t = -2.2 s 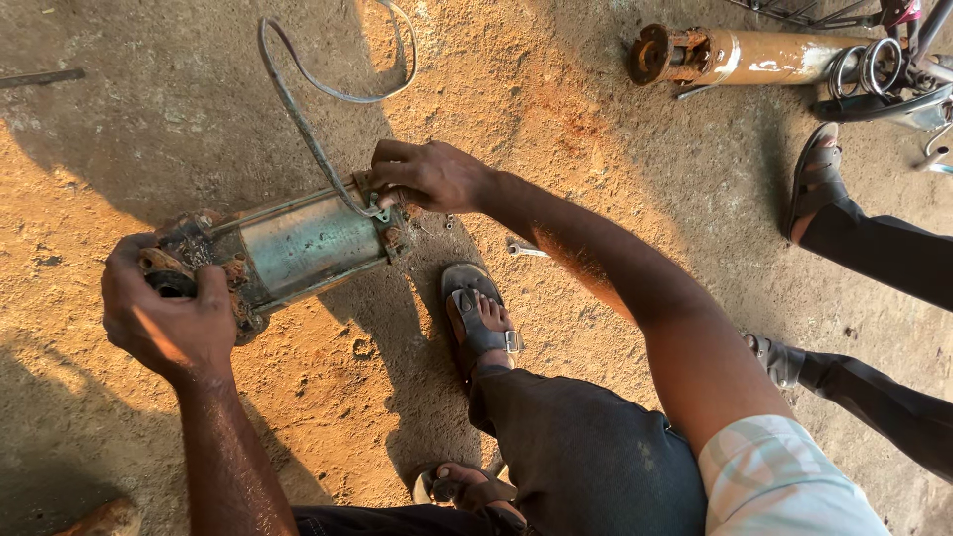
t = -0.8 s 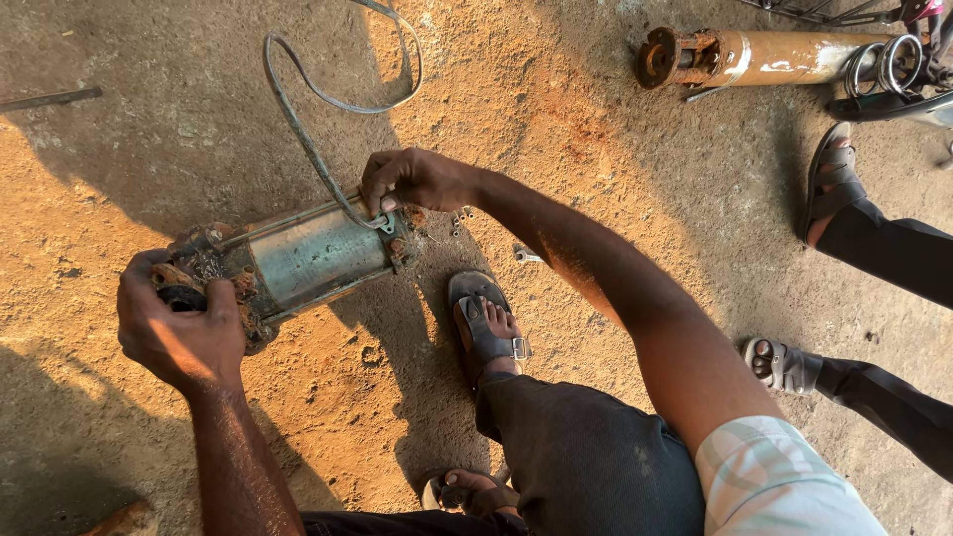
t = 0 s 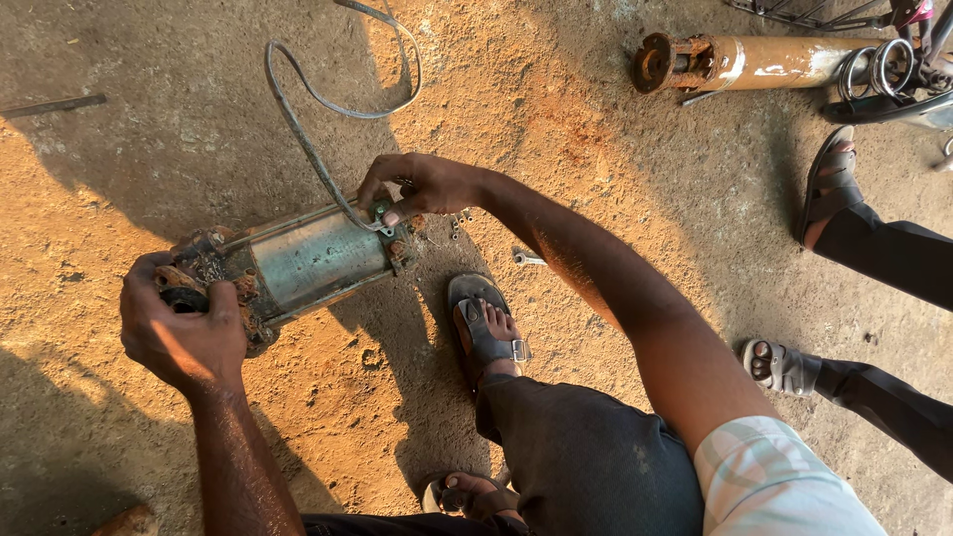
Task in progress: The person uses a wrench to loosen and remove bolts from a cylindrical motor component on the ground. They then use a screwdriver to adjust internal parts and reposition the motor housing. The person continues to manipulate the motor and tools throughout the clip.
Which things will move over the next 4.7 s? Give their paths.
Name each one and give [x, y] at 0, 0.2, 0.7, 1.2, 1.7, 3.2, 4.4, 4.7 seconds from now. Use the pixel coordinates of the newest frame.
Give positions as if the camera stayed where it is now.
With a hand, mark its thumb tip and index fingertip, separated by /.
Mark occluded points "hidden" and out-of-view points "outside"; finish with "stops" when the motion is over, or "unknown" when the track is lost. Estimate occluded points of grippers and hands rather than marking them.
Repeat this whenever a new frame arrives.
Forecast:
small green cable clamp plate: [384, 223] [386, 224] [385, 222] [393, 225] [393, 225] [396, 223] [386, 222] [383, 159]
grey power cable: [299, 131] [299, 131] [299, 131] [299, 131] [299, 131] [299, 131] [299, 131] [323, 162]
left hand: [203, 296]/[169, 271] [202, 293]/[168, 270] [208, 295]/[170, 270] [222, 282]/[181, 266] [224, 297]/[184, 267] [225, 291]/[175, 259] stops
right hand: [384, 221]/[370, 211] [378, 216]/[369, 219] [381, 213]/[374, 217] [392, 213]/[376, 217] [471, 216]/[468, 205] [413, 236]/[386, 206] [388, 238]/[379, 210] [371, 166]/[364, 163]

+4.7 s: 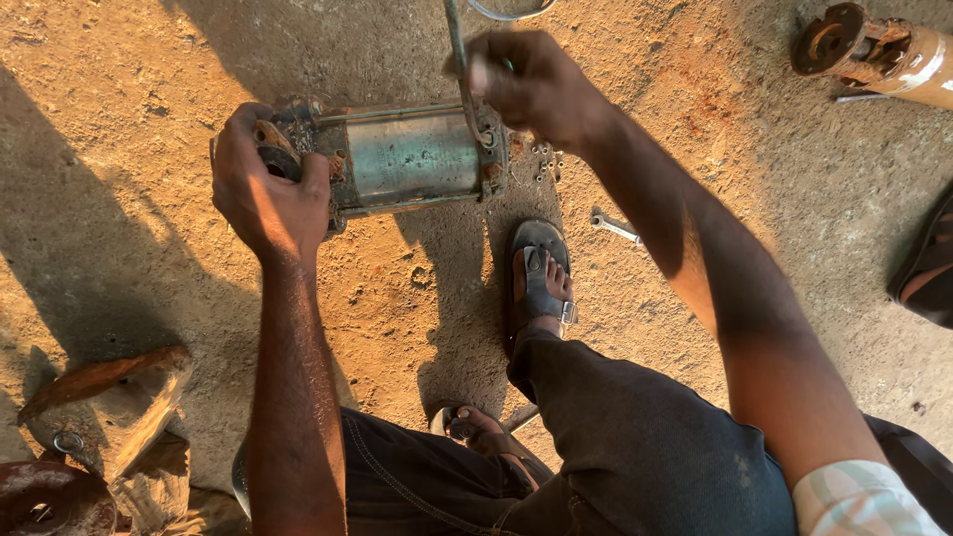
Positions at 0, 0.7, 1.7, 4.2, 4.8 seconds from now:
small silver wrench: hidden hidden hidden [500, 17] [545, 104]
small green cable clamp plate: [499, 65] [493, 100] hidden hidden hidden
right hand: [480, 72]/[470, 67] [471, 92]/[441, 115] [449, 14]/[452, 10] [548, 20]/[523, 10] [563, 54]/[542, 40]

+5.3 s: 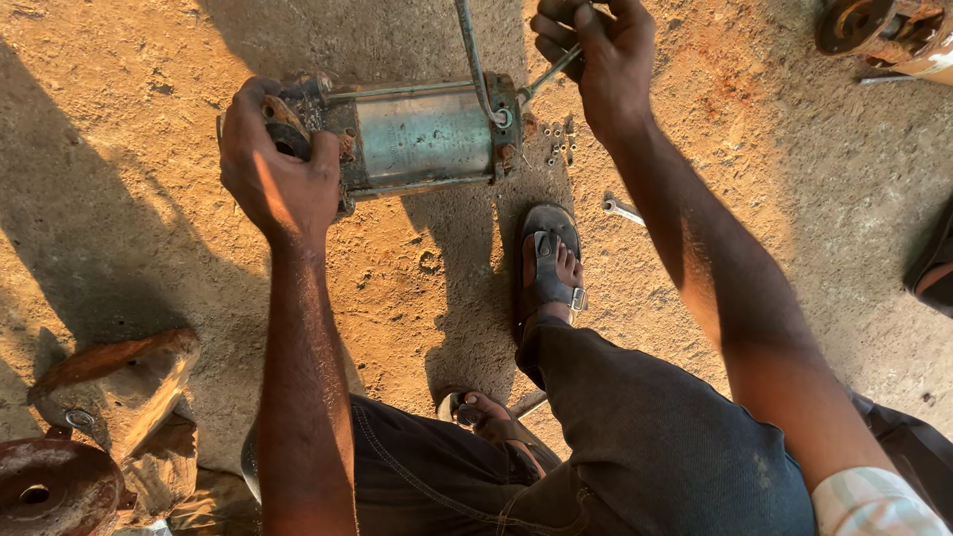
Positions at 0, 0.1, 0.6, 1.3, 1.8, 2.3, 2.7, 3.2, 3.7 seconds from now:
small silver wrench: [555, 69] [549, 78] hidden hidden hidden hidden hidden [505, 67] hidden
grey power cable: [469, 37] [469, 37] [469, 37] [469, 37] [469, 37] [445, 37] [454, 35] [449, 36] [469, 42]
right hand: [583, 14]/[564, 2] [572, 19]/[554, 10] [509, 121]/[495, 102] [510, 120]/[490, 106] [509, 114]/[483, 106] [468, 68]/[455, 62] [463, 64]/[461, 46] [486, 15]/outside outside/[442, 14]

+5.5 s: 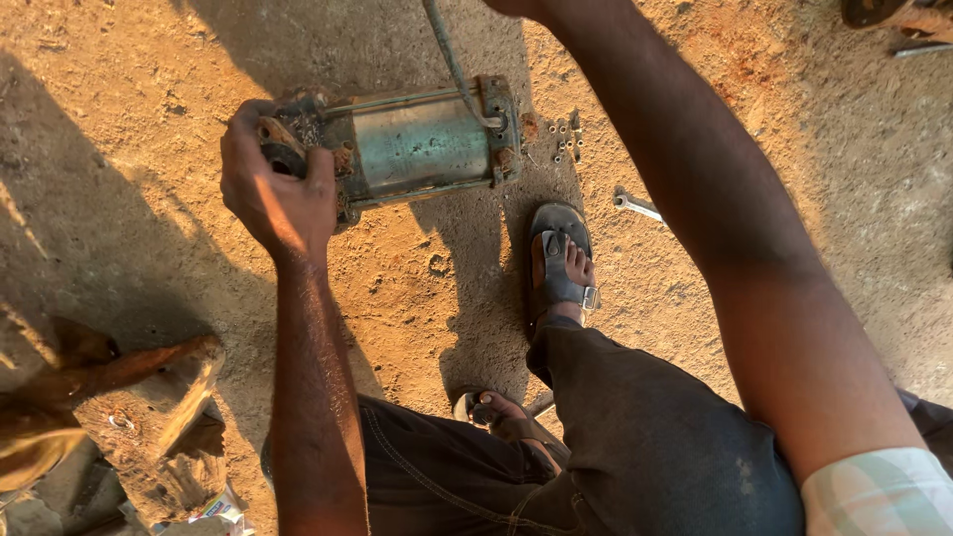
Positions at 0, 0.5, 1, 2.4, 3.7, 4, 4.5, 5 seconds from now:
cylindrical steel pump motor: [390, 152] [389, 150] [390, 148] [385, 149] [435, 139] [422, 137] [427, 121] [399, 134]
small silver wrench: hidden hidden [610, 68] [616, 98] hidden [613, 133] [624, 148] [605, 151]
grey power cable: hidden [450, 41] [469, 69] stops
left hand: [305, 150]/[272, 109] [306, 157]/[268, 110] [301, 154]/[269, 108] [293, 156]/[267, 113] [380, 60]/[322, 48] [401, 30]/[340, 24] [418, 45]/[319, 26] unknown

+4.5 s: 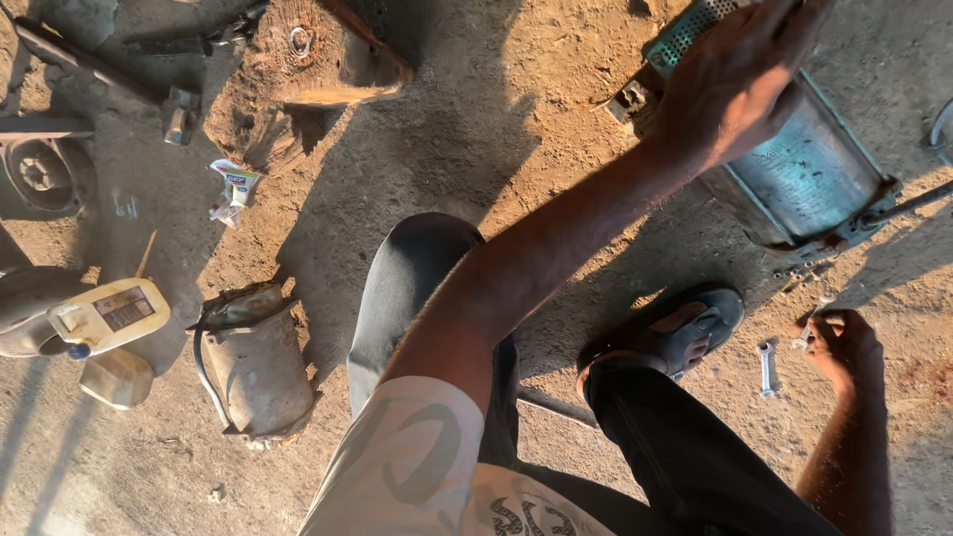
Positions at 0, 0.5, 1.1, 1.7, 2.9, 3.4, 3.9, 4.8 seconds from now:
cylindrical steel pump motor: [774, 141] [741, 123] [741, 123] [741, 123] [741, 123] [723, 123] [722, 123] [707, 127]
small screwdriver: hidden hidden hidden outside [924, 221] [816, 255] [802, 252] [800, 248]
right hand: [804, 315]/[813, 312] [868, 307]/[875, 309] outside outside [933, 238]/[936, 233] [820, 265]/[814, 269] [807, 257]/[789, 296] [807, 253]/[792, 262]

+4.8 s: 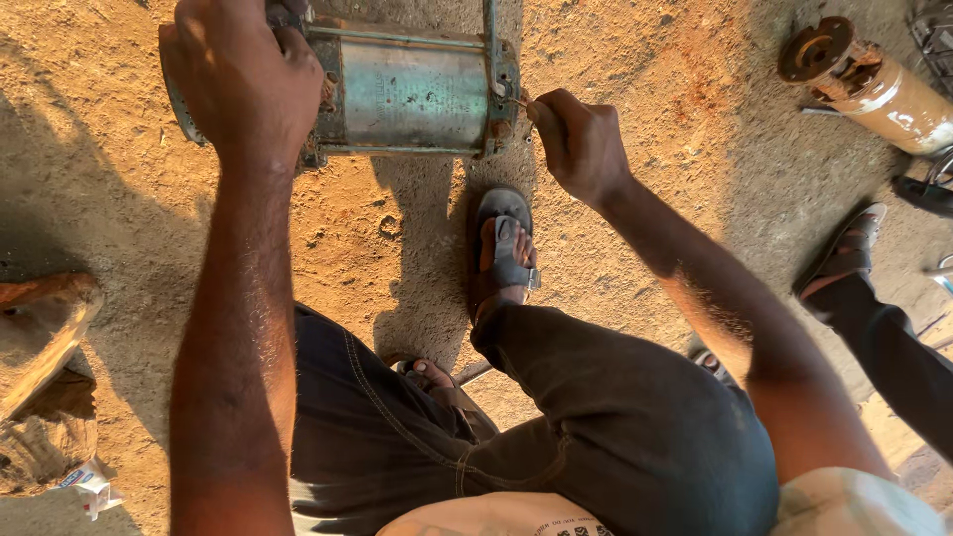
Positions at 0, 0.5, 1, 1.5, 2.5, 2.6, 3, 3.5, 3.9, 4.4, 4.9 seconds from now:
small screwdriver: [529, 104] [520, 109] [520, 107] [529, 102] [511, 88] [513, 88] [528, 89] [523, 105] [520, 102] stops
left hand: [270, 34]/[255, 3] [263, 32]/[251, 11] [267, 29]/[258, 4] [266, 7]/[276, 12] [275, 10]/[272, 11] [270, 6]/outside [301, 17]/[305, 13] [277, 30]/[224, 2] [268, 30]/outside [271, 19]/[236, 4] [276, 25]/[256, 11]
right hand: [534, 106]/[535, 116] [528, 111]/[525, 104] [529, 114]/[525, 105] [545, 104]/[531, 110] [542, 80]/[530, 77] [544, 85]/[544, 97] [522, 46]/[530, 46] [527, 112]/[536, 107] [524, 106]/[523, 105] [531, 95]/[540, 114] [531, 98]/[542, 110]

